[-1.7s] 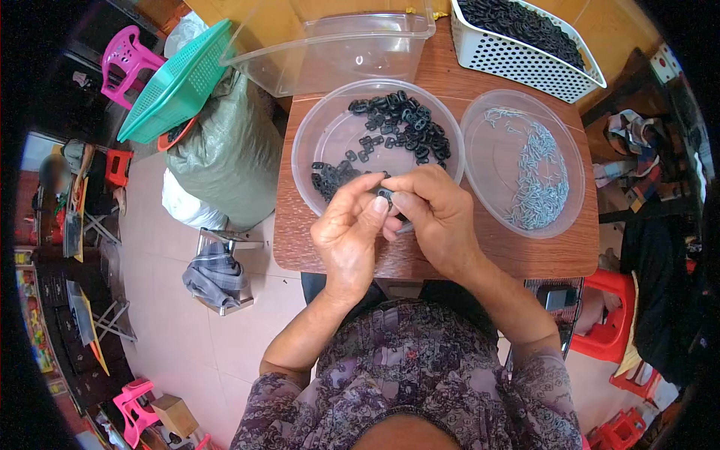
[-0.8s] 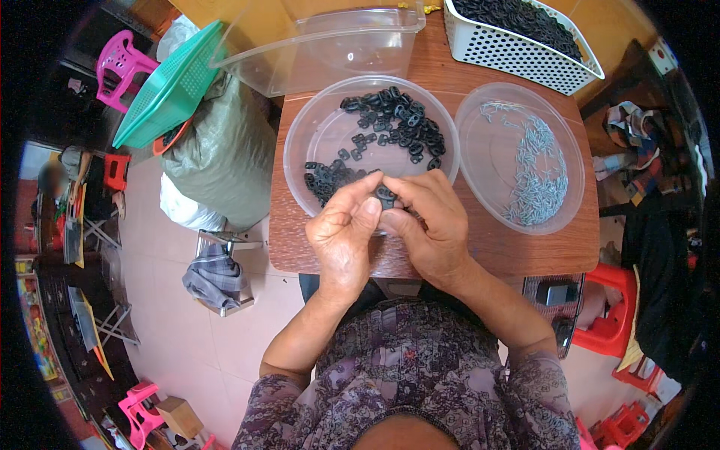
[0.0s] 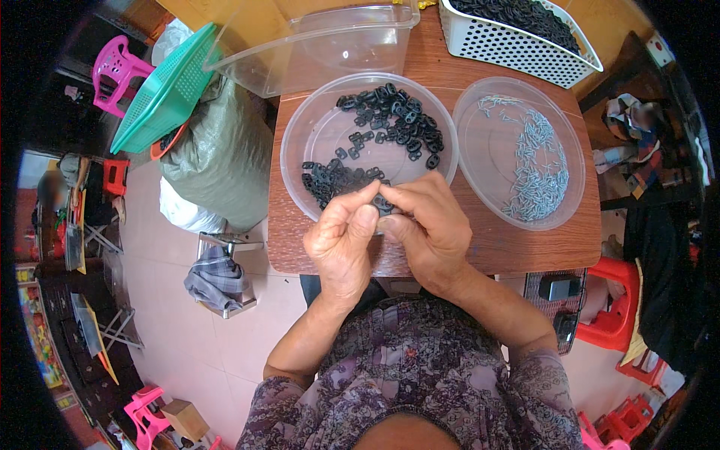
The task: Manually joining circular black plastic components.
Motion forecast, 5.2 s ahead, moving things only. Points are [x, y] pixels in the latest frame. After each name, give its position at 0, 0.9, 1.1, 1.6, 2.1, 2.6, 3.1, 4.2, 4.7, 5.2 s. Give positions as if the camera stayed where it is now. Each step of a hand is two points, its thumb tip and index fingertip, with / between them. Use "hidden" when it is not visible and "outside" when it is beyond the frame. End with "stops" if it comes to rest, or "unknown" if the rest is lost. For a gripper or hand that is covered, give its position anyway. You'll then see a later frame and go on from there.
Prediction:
left hand: [372, 208]/[367, 183] [364, 209]/[363, 191] [366, 206]/[364, 191] [367, 203]/[366, 182] [377, 213]/[372, 183] [376, 199]/[379, 209] [382, 210]/[382, 218] [372, 195]/[379, 187] [373, 197]/[379, 194] [368, 189]/[376, 191]
right hand: [386, 216]/[387, 187] [381, 214]/[390, 189] [382, 212]/[389, 191] [388, 206]/[391, 184] [394, 205]/[387, 188] [397, 197]/[391, 181] [403, 203]/[396, 188] [388, 212]/[390, 209] [379, 217]/[390, 214] [387, 214]/[392, 205]

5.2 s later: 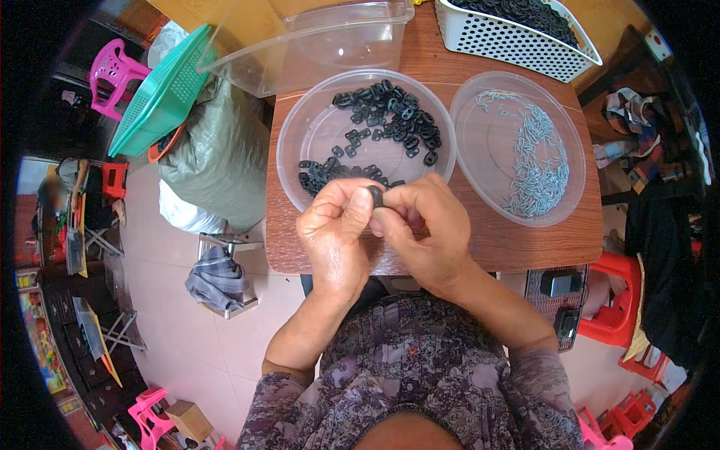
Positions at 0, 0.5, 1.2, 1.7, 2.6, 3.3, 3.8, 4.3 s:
black plastic buckle: [376, 197] [384, 200] [377, 201] [377, 211] [379, 214] [370, 203] hidden hidden
left hand: [365, 187]/[373, 189] [373, 190]/[375, 181] [385, 213]/[370, 184] [375, 220]/[370, 195] [383, 222]/[370, 198] [379, 215]/[372, 187] [197, 185]/[205, 184] [153, 153]/[154, 149]
right hand: [384, 213]/[389, 204] [400, 205]/[390, 187] [393, 204]/[393, 190] [392, 213]/[390, 200] [394, 214]/[395, 204] [386, 204]/[387, 197] [405, 205]/[397, 198] [427, 191]/[419, 185]

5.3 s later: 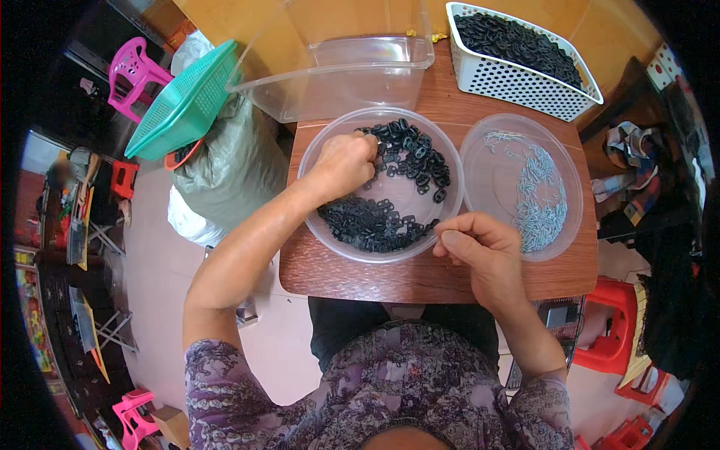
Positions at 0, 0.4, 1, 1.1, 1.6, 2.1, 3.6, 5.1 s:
small black plastic insert: hidden hidden [384, 198] [392, 204] [394, 226] [393, 219] [380, 232] [372, 211]
left hand: [367, 163]/[369, 156] [370, 172]/[370, 157] [384, 199]/[385, 185] [387, 204]/[385, 194] [391, 226]/[389, 222] [391, 218]/[395, 217] [371, 224]/[381, 230] [368, 209]/[369, 209]
right hand: [450, 235]/[441, 230] [446, 241]/[439, 235] [401, 220]/[399, 211] [396, 219]/[397, 214] [406, 228]/[409, 230] [407, 220]/[409, 221] [521, 153]/[519, 150] [387, 229]/[386, 224]

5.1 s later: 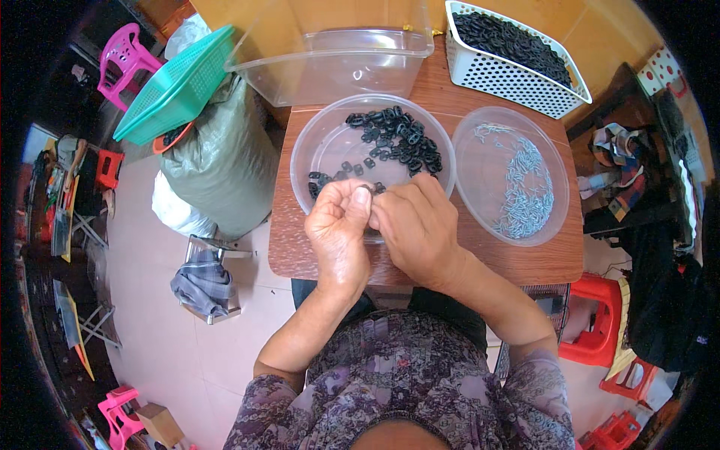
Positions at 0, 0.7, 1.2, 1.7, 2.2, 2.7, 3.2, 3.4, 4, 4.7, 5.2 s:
small black plastic insert: [369, 190] [364, 196] [366, 202] [366, 202] [368, 205] [371, 205] [347, 189] [343, 192] [339, 195] [335, 191] [349, 190]
small metal pin: hidden [374, 201] [374, 202] [374, 202] [374, 205] [373, 204] [354, 187] [351, 192] [346, 195] [343, 192] hidden
black oval plastic ring: hidden hidden hidden hidden hidden hidden hidden hidden hidden [358, 157] [366, 182]
left hand: [365, 188]/[366, 189] [357, 194]/[363, 192] [361, 202]/[367, 199] [363, 202]/[367, 201] [368, 206]/[372, 204] [369, 207]/[374, 203] [345, 191]/[348, 179] [343, 194]/[346, 184] [336, 197]/[341, 187] [335, 194]/[339, 182] [345, 193]/[346, 178]
right hand: [383, 208]/[384, 202] [389, 201]/[387, 202] [384, 202]/[383, 201] [386, 202]/[384, 203] [385, 206]/[383, 206] [384, 206]/[386, 206] [380, 134]/[374, 127] [371, 124]/[362, 117] [364, 135]/[360, 126] [366, 159]/[363, 147] [377, 183]/[362, 170]

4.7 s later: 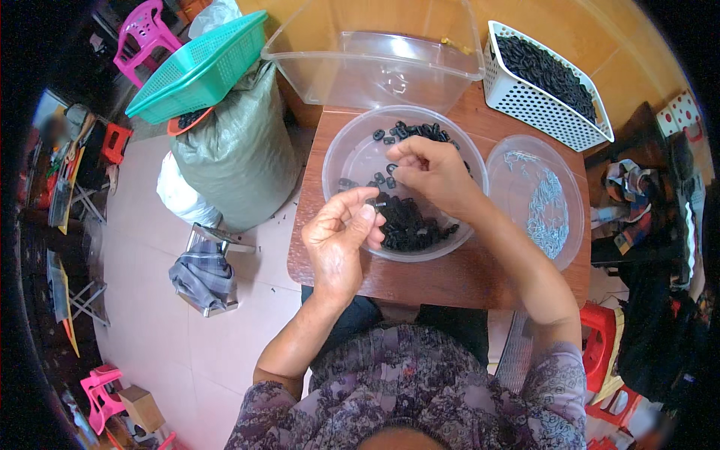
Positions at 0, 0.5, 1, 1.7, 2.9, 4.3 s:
small black plastic insert: [371, 202] [389, 205] [397, 216] [401, 217] [414, 226] [426, 225]
black oval plastic ring: [393, 169] [406, 199] [408, 208] [407, 213] [421, 222] [430, 219]
left hand: [371, 207]/[376, 194] [385, 209]/[386, 192] [395, 221]/[393, 204] [401, 223]/[397, 204] [418, 232]/[415, 204] [423, 225]/[422, 200]
right hand: [401, 172]/[399, 159] [418, 201]/[403, 186] [420, 213]/[408, 194] [420, 218]/[414, 206] [436, 217]/[431, 219] [433, 239]/[441, 217]

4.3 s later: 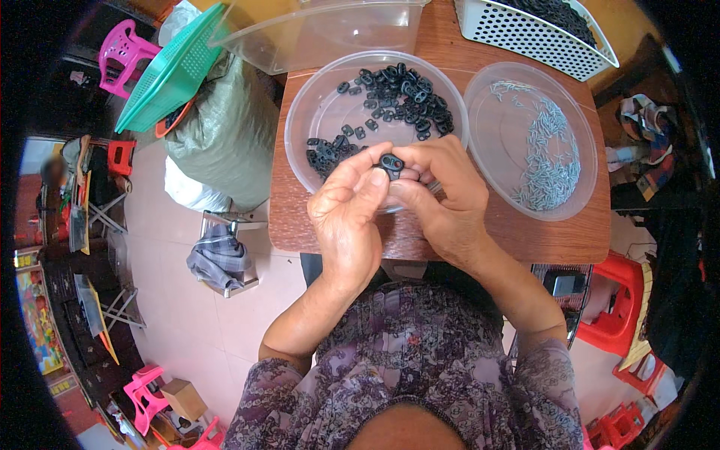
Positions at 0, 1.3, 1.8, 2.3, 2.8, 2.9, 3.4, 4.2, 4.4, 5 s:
small black plastic insert: [388, 171] [384, 177] [386, 180] [392, 177] [529, 88] [549, 65] outside hidden hidden hidden
black oval plastic ring: [391, 163] [386, 174] [387, 177] [393, 176] [529, 87] [549, 63] outside hidden hidden hidden
small black plastic insert: hidden hidden hidden hidden hidden hidden [354, 139] [353, 141] [356, 149] [345, 154]
left hand: [381, 171]/[381, 144] [372, 181]/[369, 159] [373, 181]/[370, 171] [374, 179]/[379, 162] [335, 129]/[332, 119] [339, 133]/[339, 124] [346, 142]/[349, 131] [346, 141]/[347, 132] [358, 154]/[358, 139] [341, 155]/[349, 147]
right hand: [402, 186]/[404, 159] [388, 192]/[395, 164] [388, 189]/[396, 163] [397, 189]/[403, 167] [531, 93]/[532, 77] [552, 70]/[553, 55] outside [374, 145]/[371, 141] [369, 148]/[368, 145] [365, 81]/[360, 78]

